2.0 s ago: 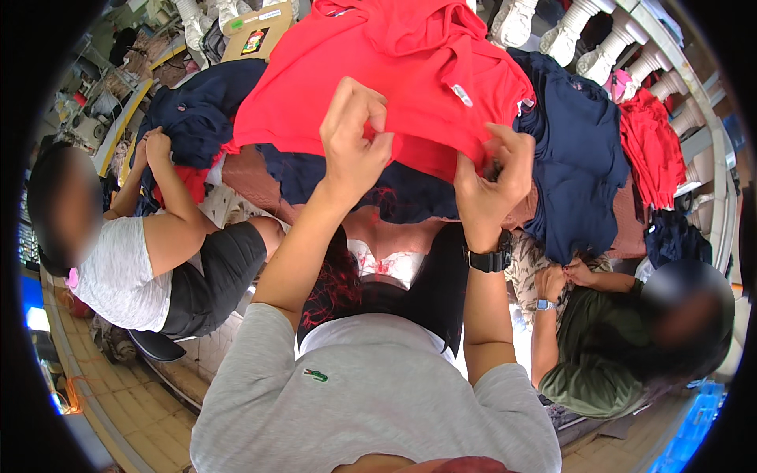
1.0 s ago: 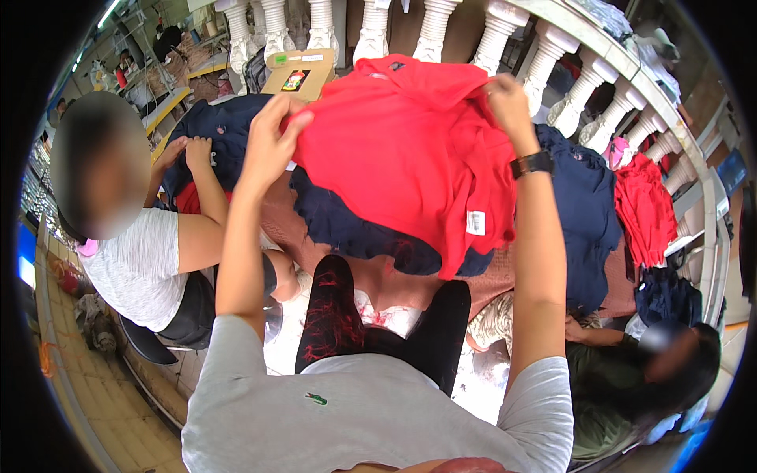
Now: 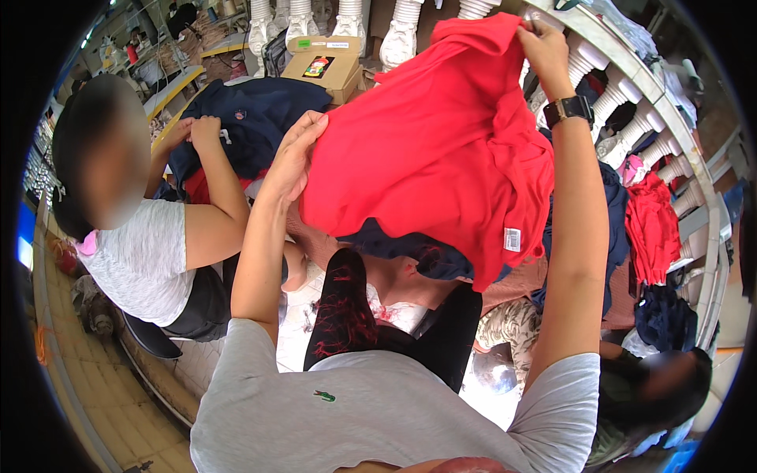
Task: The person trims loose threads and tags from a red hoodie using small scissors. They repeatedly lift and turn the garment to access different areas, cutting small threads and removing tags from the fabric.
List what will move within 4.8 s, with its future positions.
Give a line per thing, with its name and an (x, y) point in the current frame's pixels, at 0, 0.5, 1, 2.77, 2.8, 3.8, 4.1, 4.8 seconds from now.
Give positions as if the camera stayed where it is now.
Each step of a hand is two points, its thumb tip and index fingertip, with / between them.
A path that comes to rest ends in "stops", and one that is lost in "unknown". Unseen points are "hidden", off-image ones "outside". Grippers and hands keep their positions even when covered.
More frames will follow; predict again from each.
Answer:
red garment: (432, 154) (427, 162) (461, 166) (466, 68) (466, 69) (482, 28) (474, 67) (467, 157)
small black thread snips: hidden hidden hidden (675, 78) (676, 76) (630, 56) (575, 110) (546, 225)
left hand: (323, 116)/(326, 125) (350, 113)/(364, 105) (371, 155)/(369, 138) outside outside outside (369, 41)/(368, 39) (428, 99)/(416, 84)
right hand: (518, 27)/(523, 26) (418, 88)/(399, 66) (492, 48)/(492, 49) (647, 62)/(650, 79) (651, 57)/(652, 71) (606, 42)/(606, 34) (563, 109)/(561, 101) (529, 214)/(542, 213)

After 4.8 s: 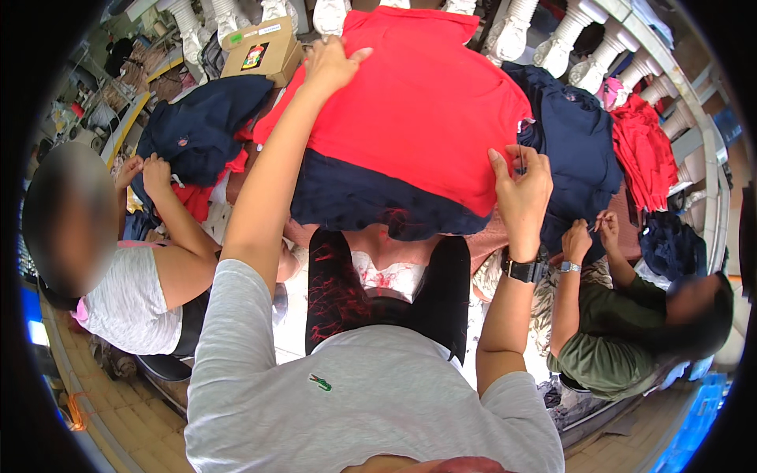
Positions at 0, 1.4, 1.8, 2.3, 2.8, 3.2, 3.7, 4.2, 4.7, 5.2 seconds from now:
red garment: (414, 106) (430, 107) (405, 109) (398, 116) (398, 124) stops
small black thread snips: (519, 166) (561, 87) (449, 170) (464, 192) (436, 241) (417, 201) (417, 200) (460, 183) (460, 191) (458, 195)
left hand: (365, 55)/(349, 43) (374, 89)/(323, 12) (376, 180)/(360, 108) (414, 190)/(411, 158) (403, 176)/(403, 175) (400, 177)/(398, 175) (408, 182)/(403, 183) (411, 233)/(402, 219) (413, 183)/(407, 174) (411, 178)/(408, 175)
right hand: (497, 155)/(513, 152) (543, 90)/(558, 76) (419, 152)/(413, 151) (433, 176)/(436, 168) (400, 238)/(406, 232) (425, 183)/(404, 214) (419, 175)/(413, 209) (437, 166)/(429, 183) (437, 175)/(428, 187) (434, 179)/(426, 190)

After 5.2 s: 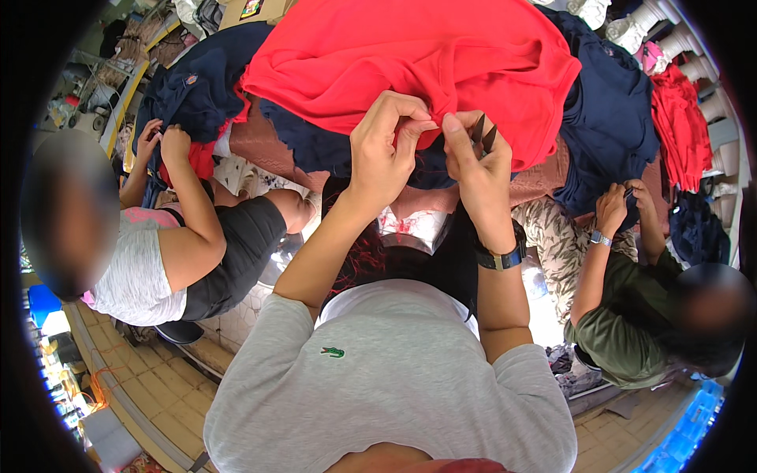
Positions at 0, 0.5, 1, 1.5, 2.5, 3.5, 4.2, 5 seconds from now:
red garment: (412, 59) (410, 60) (410, 62) (410, 62) (406, 59) (419, 39) (426, 48) (427, 58)
small black thread snips: (481, 140) (450, 147) (447, 156) (448, 153) (489, 133) (541, 119) (524, 143) (523, 153)
left hand: (425, 117)/(420, 114) (421, 118)/(419, 118) (421, 119)/(419, 122) (420, 120)/(419, 122) (410, 235)/(420, 225) (435, 100)/(433, 98) (466, 133)/(456, 121) (464, 126)/(462, 116)
right hand: (452, 119)/(444, 132) (457, 127)/(445, 166) (451, 130)/(442, 174) (450, 130)/(446, 175) (451, 115)/(452, 128) (511, 92)/(512, 88) (482, 124)/(492, 114) (482, 126)/(499, 117)

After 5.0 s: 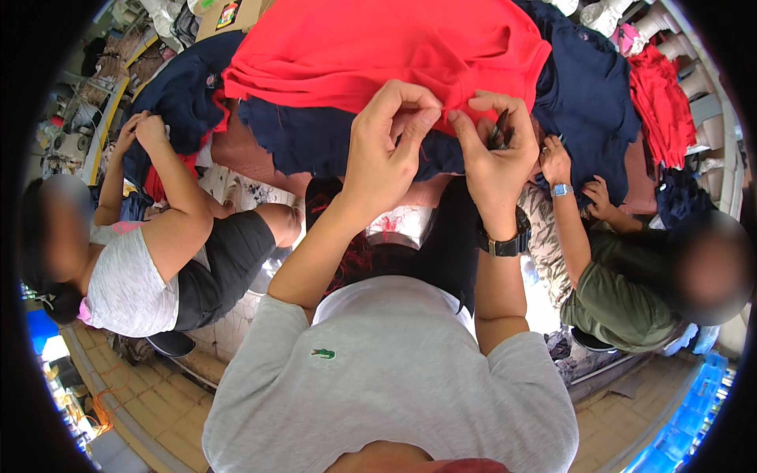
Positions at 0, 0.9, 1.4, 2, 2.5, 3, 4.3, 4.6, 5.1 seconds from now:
small black thread snips: (498, 135) (455, 152) (455, 148) (455, 158) (455, 154) (493, 132) (510, 126) stops
left hand: (437, 113)/(434, 104) (433, 112)/(431, 111) (442, 121)/(438, 120) (435, 120)/(430, 120) (442, 138)/(438, 132) (432, 134)/(450, 112) (437, 148)/(404, 119) (438, 118)/(433, 99) (414, 161)/(416, 162)
right hand: (456, 112)/(472, 102) (461, 127)/(436, 151) (461, 118)/(443, 150) (455, 123)/(442, 157) (458, 121)/(443, 151) (457, 111)/(466, 100) (468, 106)/(469, 97) (466, 112)/(468, 91) (473, 109)/(468, 100)

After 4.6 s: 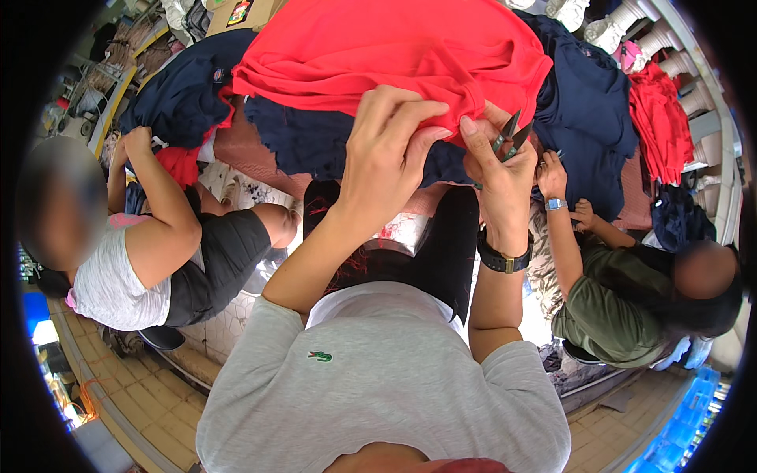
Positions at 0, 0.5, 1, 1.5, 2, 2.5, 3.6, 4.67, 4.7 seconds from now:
small black thread snips: (509, 141) (510, 142) (501, 145) (460, 158) (462, 156) (492, 152) (450, 168) (499, 149) (501, 148)
left hand: (438, 127)/(434, 109) (413, 168)/(415, 168) (445, 115)/(440, 112) (440, 116)/(438, 118) (446, 122)/(442, 125) (420, 169)/(404, 150) (429, 128)/(428, 130) (425, 174)/(414, 152) (428, 169)/(416, 145)
right hand: (466, 122)/(469, 102) (473, 120)/(468, 111) (465, 121)/(464, 114) (472, 134)/(443, 165) (463, 130)/(444, 159) (464, 129)/(473, 145) (463, 141)/(435, 171) (479, 127)/(477, 135) (475, 128)/(477, 129)

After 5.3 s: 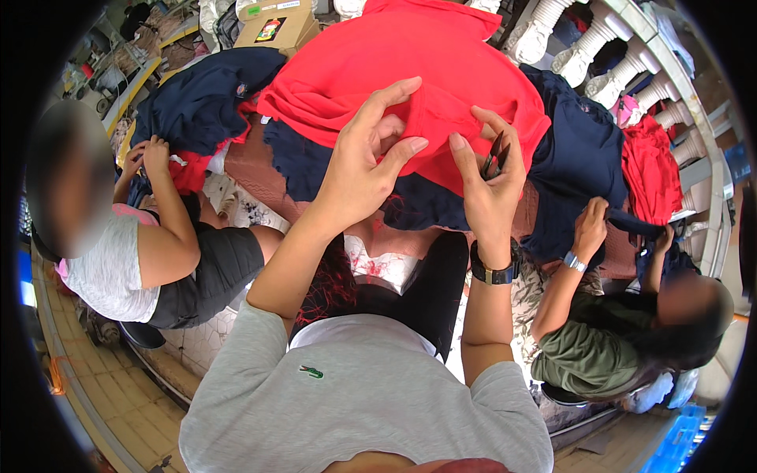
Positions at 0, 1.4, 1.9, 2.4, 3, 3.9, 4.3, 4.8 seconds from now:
red garment: (408, 85) (403, 86) (403, 77) (407, 82) (407, 90) (412, 95) (417, 102) (420, 102)
small black thread snips: (494, 157) (498, 155) (489, 147) (487, 154) (474, 166) (503, 178) (439, 180) (464, 181)
left hand: (422, 144)/(415, 85) (400, 109)/(408, 66) (413, 133)/(423, 109) (402, 106)/(393, 93) (423, 130)/(418, 133) (433, 134)/(430, 139) (430, 139)/(428, 143) (427, 142)/(426, 134)
right hand: (455, 140)/(477, 112) (461, 145)/(465, 106) (449, 131)/(453, 126) (458, 134)/(445, 133) (447, 143)/(441, 142) (485, 157)/(469, 144) (453, 165)/(423, 184) (472, 159)/(444, 182)

